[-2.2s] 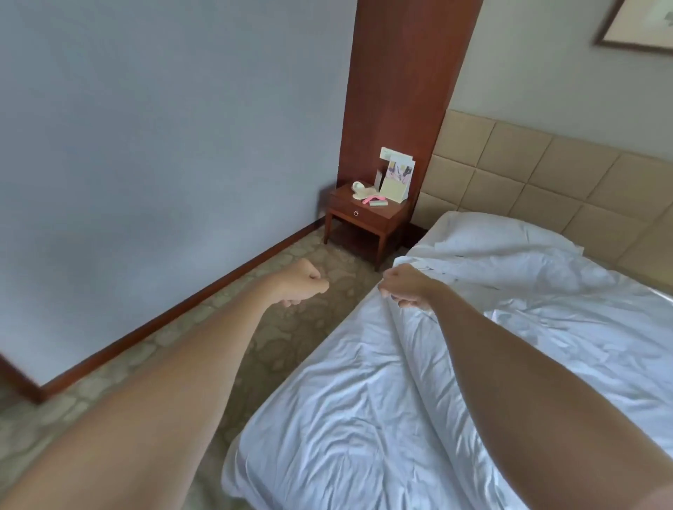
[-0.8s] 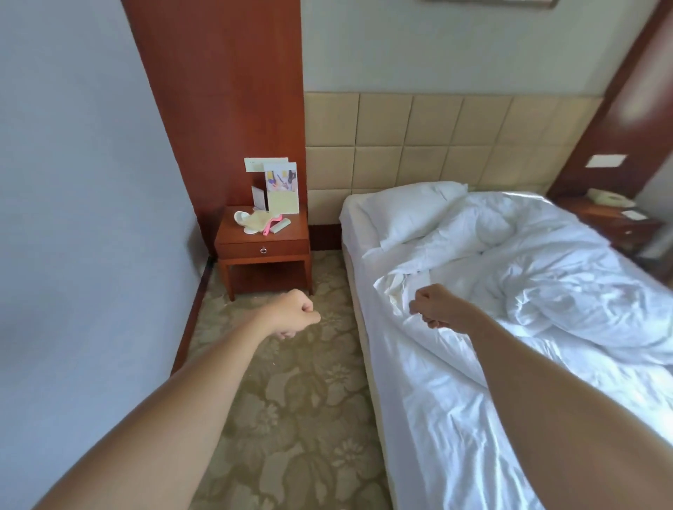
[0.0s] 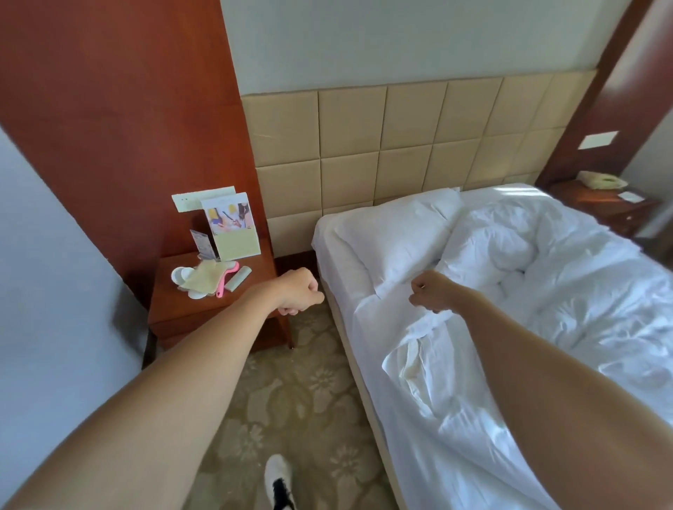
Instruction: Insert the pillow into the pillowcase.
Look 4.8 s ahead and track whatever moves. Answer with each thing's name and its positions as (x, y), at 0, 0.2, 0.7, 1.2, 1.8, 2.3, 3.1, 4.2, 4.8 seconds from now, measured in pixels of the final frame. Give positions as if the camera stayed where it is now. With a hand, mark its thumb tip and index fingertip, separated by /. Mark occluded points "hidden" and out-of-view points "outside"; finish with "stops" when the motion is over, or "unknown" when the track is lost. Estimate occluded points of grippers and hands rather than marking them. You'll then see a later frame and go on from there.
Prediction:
white pillow: (397, 236) (397, 236) (397, 236) (397, 236) (412, 219) (397, 210) (392, 200) stops
white duvet: (547, 305) (547, 305) (547, 305) (547, 305) (547, 305) (547, 305) (547, 305) (557, 345) (532, 305)
left hand: (315, 295)/(305, 299) (319, 252)/(309, 251) (347, 201)/(340, 194) (357, 206)/(351, 205) (372, 227)/(371, 208) (362, 210)/(356, 202) (394, 227)/(399, 228) (439, 262)/(445, 268) (398, 220)/(399, 224)
right hand: (421, 300)/(428, 291) (410, 267)/(413, 259) (410, 222)/(412, 217) (390, 223)/(399, 225) (375, 235)/(406, 238) (368, 224)/(386, 228) (414, 244)/(425, 249) (437, 283)/(450, 278) (439, 215)/(441, 230)

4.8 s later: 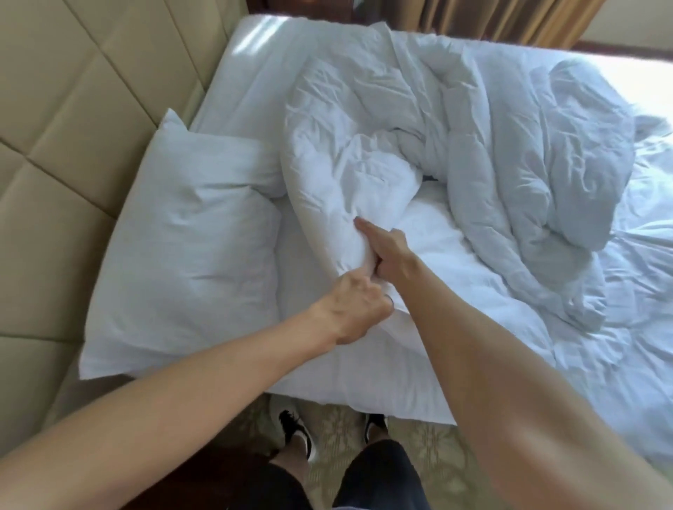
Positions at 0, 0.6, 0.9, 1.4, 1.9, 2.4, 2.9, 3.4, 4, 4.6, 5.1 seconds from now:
white duvet: (468, 195) (469, 191) (484, 197) (473, 206) (473, 211) (470, 217) (456, 220) (457, 198) (427, 201) (412, 198) (403, 200)
left hand: (336, 314)/(351, 321) (348, 233)/(323, 222) (340, 209)/(310, 184) (323, 216)/(329, 221) (290, 243)/(297, 250) (307, 228)/(288, 229) (278, 208)/(291, 220) (283, 101)/(218, 102) (116, 199)/(123, 170) (108, 156)/(153, 213) (190, 253)/(148, 265)
right hand: (352, 220)/(364, 231) (327, 237)/(317, 212) (327, 275)/(321, 267) (384, 217)/(368, 248) (334, 194)/(345, 162) (294, 281)/(291, 247) (387, 221)/(382, 231) (271, 224)/(231, 227) (182, 143)/(175, 96) (144, 262)/(172, 220) (178, 293)/(152, 232)

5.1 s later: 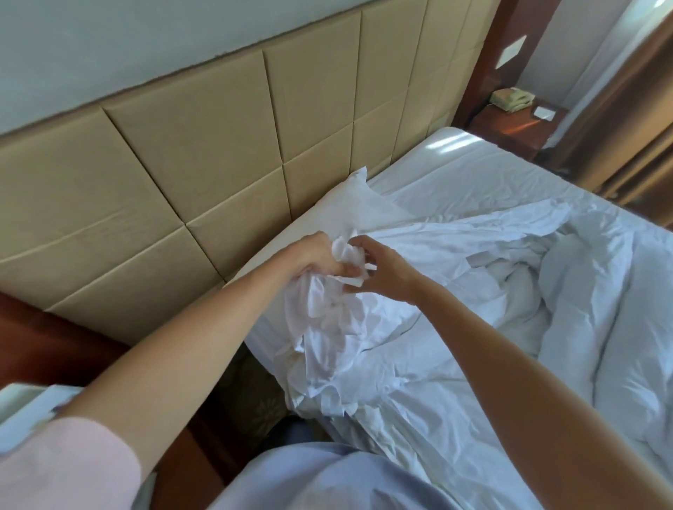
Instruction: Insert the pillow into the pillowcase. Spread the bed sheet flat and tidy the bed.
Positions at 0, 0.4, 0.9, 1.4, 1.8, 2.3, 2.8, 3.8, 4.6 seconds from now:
white duvet: (510, 326) (522, 318) (434, 261) (313, 246) (445, 307) (445, 307) (445, 307) (457, 400) (474, 481)
left hand: (362, 275)/(333, 267) (333, 277)/(308, 267) (256, 249)/(248, 239) (190, 214)/(173, 212) (180, 237)/(179, 231) (255, 262)/(254, 264) (374, 393)/(372, 395) (385, 445)/(401, 437) outside
right hand: (342, 293)/(348, 252) (404, 240)/(405, 239) (348, 174)/(347, 160) (257, 135)/(254, 129) (264, 182)/(262, 173) (339, 249)/(335, 253) (450, 408)/(443, 408) outside/(458, 499) outside

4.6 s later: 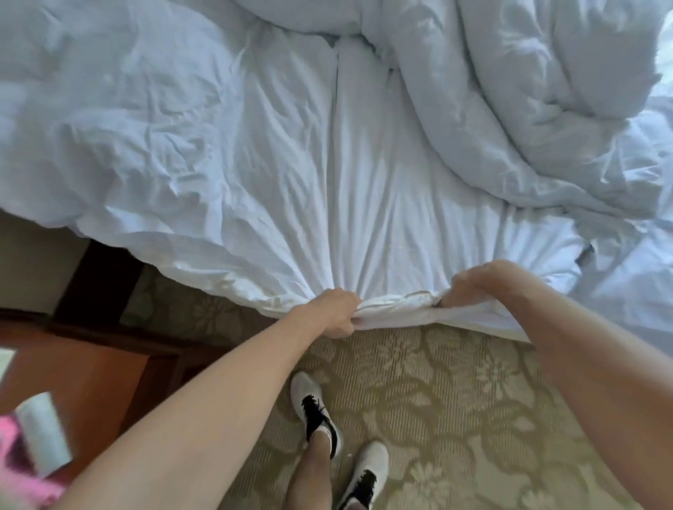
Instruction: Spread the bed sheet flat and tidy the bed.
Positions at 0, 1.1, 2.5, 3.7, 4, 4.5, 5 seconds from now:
white duvet: (368, 158) (249, 138) (197, 132) (403, 138) (403, 138) (447, 143) (488, 133)
left hand: (347, 321)/(349, 317) (130, 266)/(131, 267) outside (463, 249)/(460, 255) (590, 248)/(565, 235) (649, 232)/(580, 243) outside
right hand: (435, 297)/(457, 288) (200, 254)/(209, 231) (39, 214)/(69, 216) (575, 267)/(565, 266) (588, 214)/(635, 199) (633, 226)/(622, 236) outside

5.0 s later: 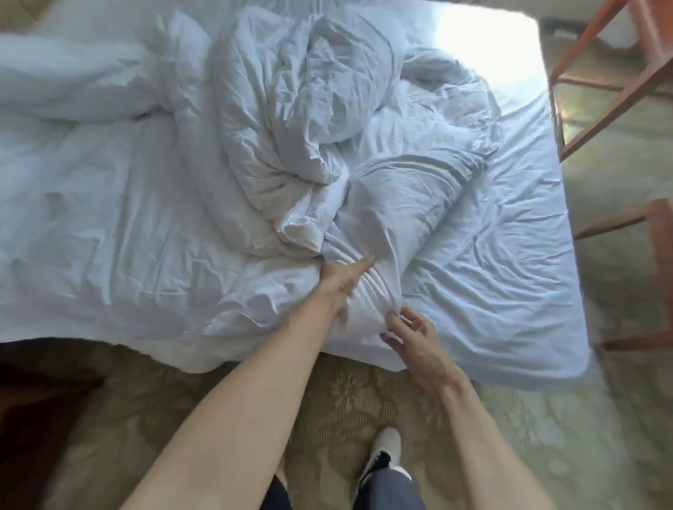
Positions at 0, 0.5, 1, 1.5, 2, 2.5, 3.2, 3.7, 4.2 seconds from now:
white duvet: (263, 189) (269, 177) (285, 159) (291, 146) (332, 155) (336, 166) (361, 167) (395, 183) (434, 215)
left hand: (380, 258)/(355, 263) (503, 326)/(499, 317) (511, 155)/(456, 192) (630, 197)/(616, 176) outside/(638, 284) outside outside outside outside
right hand: (384, 315)/(374, 317) (509, 236)/(479, 255) (524, 244)/(554, 271) (544, 225)/(531, 192) (629, 262)/(597, 252) (648, 300)/(610, 267) (628, 231)/(607, 230) outside/(660, 266) outside

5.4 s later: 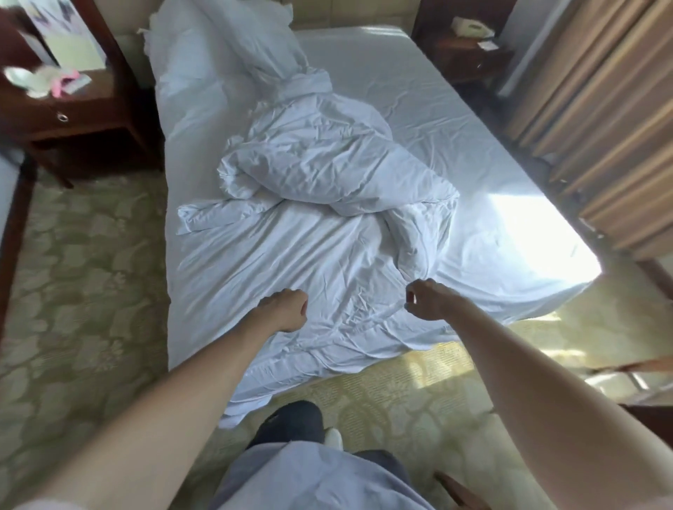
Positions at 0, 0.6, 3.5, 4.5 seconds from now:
white duvet: (294, 205) (294, 205) (375, 190) (372, 205)
left hand: (299, 312)/(300, 315) (392, 251)/(392, 254) (554, 140)/(561, 147) (569, 164)/(597, 187)
right hand: (406, 304)/(409, 303) (459, 242)/(460, 244) (612, 152)/(601, 155) (574, 149)/(574, 164)

